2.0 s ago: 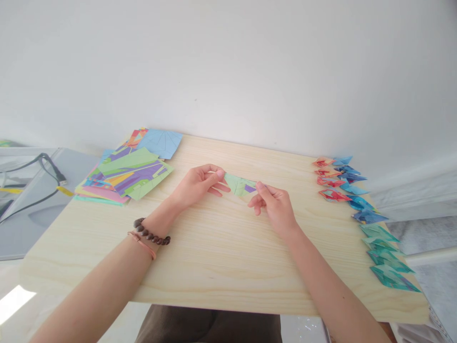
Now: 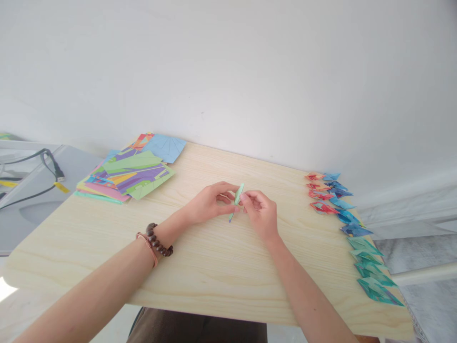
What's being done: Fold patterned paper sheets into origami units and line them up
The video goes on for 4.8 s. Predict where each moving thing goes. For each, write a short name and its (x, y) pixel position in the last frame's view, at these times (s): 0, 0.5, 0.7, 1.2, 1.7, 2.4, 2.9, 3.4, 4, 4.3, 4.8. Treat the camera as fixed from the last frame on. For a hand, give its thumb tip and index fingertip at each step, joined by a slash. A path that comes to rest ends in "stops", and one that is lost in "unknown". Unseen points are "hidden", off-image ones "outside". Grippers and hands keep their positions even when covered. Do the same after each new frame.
left hand: (238, 210)/(245, 192) (238, 210)/(244, 193) (238, 209)/(243, 195) (235, 204)/(242, 190) (236, 210)/(244, 191) (230, 198)/(239, 189) (235, 198)/(239, 187) (237, 198)/(245, 194) (238, 203)/(239, 189) (239, 203)/(239, 192) (237, 194)/(241, 195)
right hand: (244, 197)/(242, 199) (241, 201)/(239, 199) (242, 200)/(240, 199) (242, 203)/(242, 193) (242, 201)/(245, 204) (241, 202)/(238, 197) (243, 203)/(236, 192) (247, 200)/(236, 191) (245, 198)/(240, 189) stops

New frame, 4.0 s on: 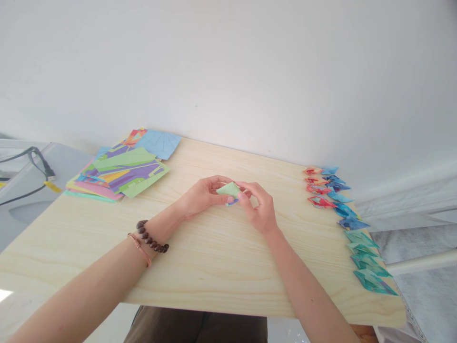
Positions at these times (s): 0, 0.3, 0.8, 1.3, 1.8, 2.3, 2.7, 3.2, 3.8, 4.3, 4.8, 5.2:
left hand: (235, 199)/(236, 185) (236, 199)/(236, 188) (233, 190)/(238, 191) (234, 203)/(238, 196) (234, 203)/(236, 195) (235, 201)/(236, 198) (233, 194)/(234, 199) (233, 191)/(235, 194) (232, 190)/(234, 189) (234, 206)/(233, 205) (234, 207)/(235, 205) (235, 208)/(226, 208)
right hand: (242, 194)/(236, 185) (240, 193)/(237, 187) (242, 192)/(239, 186) (243, 191)/(240, 187) (242, 192)/(238, 186) (242, 192)/(239, 188) (242, 192)/(239, 187) (241, 193)/(239, 189) (240, 192)/(238, 196) (238, 192)/(236, 194) (241, 191)/(239, 198) (239, 193)/(236, 195)

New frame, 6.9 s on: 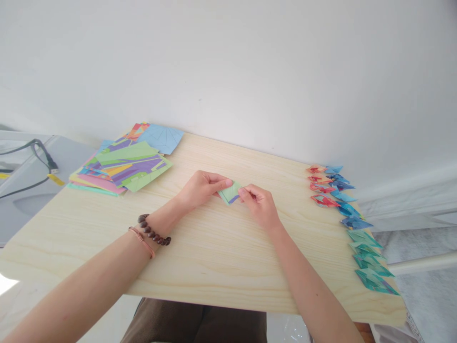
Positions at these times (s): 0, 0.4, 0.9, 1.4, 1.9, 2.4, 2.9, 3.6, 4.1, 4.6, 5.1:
green and purple folded paper: (231, 192) (233, 186) (238, 188) (238, 193) (237, 199) stops
left hand: (233, 183)/(235, 186) (235, 199)/(235, 197) (233, 184)/(238, 192) (234, 188)/(238, 197) (229, 197)/(234, 198) (231, 195)/(231, 196) (232, 197)/(231, 197) (231, 194)/(227, 195) (231, 195)/(225, 198) (233, 195)/(225, 199) (230, 193)/(225, 194)
right hand: (242, 191)/(240, 201) (245, 187)/(242, 198) (249, 187)/(247, 198) (250, 186)/(249, 196) (245, 193)/(244, 192) (245, 202)/(242, 201) (247, 196)/(243, 198) (247, 193)/(247, 199) (247, 191)/(247, 199) (248, 191)/(247, 197) (247, 191)/(247, 195)

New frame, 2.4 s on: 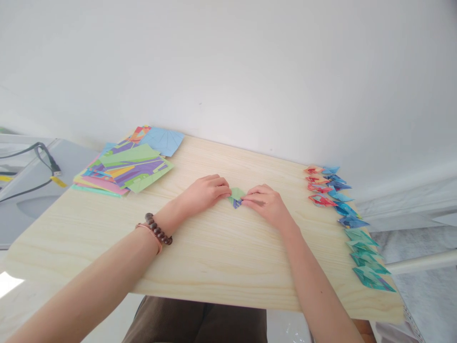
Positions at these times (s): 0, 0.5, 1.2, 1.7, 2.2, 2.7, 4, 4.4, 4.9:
left hand: (230, 195)/(230, 197) (231, 198)/(231, 197) (231, 195)/(227, 195) (231, 195)/(225, 199) (232, 195)/(225, 199) (230, 194)/(225, 195) (231, 196)/(238, 192) stops
right hand: (245, 203)/(241, 201) (247, 196)/(243, 199) (247, 193)/(246, 199) (246, 192)/(247, 200) (247, 191)/(246, 198) (246, 192)/(246, 196) (249, 194)/(248, 193) (250, 196)/(250, 194) (245, 200)/(243, 195)

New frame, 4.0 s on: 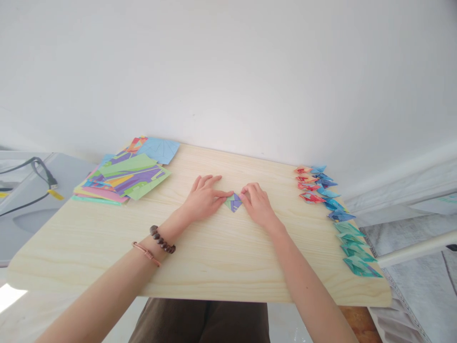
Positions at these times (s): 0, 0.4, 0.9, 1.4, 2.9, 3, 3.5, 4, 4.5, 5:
green and purple folded paper: (233, 202) (233, 202) (232, 202) (231, 196) (229, 202) (229, 202) (228, 199) (229, 201) (228, 205) (226, 208)
left hand: (227, 198)/(233, 194) (225, 197)/(233, 193) (227, 204)/(234, 195) (226, 194)/(226, 197) (226, 198)/(228, 194) (226, 198)/(227, 196) (227, 204)/(226, 195) (226, 201)/(227, 201) (224, 202)/(223, 203) (219, 204)/(226, 203)
right hand: (243, 195)/(243, 194) (244, 197)/(245, 196) (240, 201)/(238, 197) (237, 199)/(235, 199) (236, 200)/(234, 195) (235, 201)/(233, 196) (233, 203)/(233, 195) (234, 203)/(237, 200) (229, 205)/(232, 202) (237, 207)/(230, 206)

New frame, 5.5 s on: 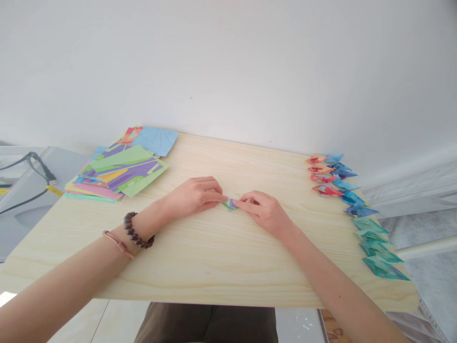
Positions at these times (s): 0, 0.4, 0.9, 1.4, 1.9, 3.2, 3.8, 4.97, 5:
left hand: (218, 201)/(230, 201) (219, 201)/(227, 200) (218, 201)/(226, 201) (217, 205)/(228, 202) (215, 208)/(230, 205) (205, 215)/(229, 209) (206, 218)/(232, 208) (211, 219)/(233, 207) (211, 219)/(233, 207)
right hand: (246, 207)/(233, 204) (245, 206)/(233, 204) (244, 207)/(233, 203) (245, 209)/(235, 205) (249, 213)/(237, 206) (253, 213)/(241, 204) stops

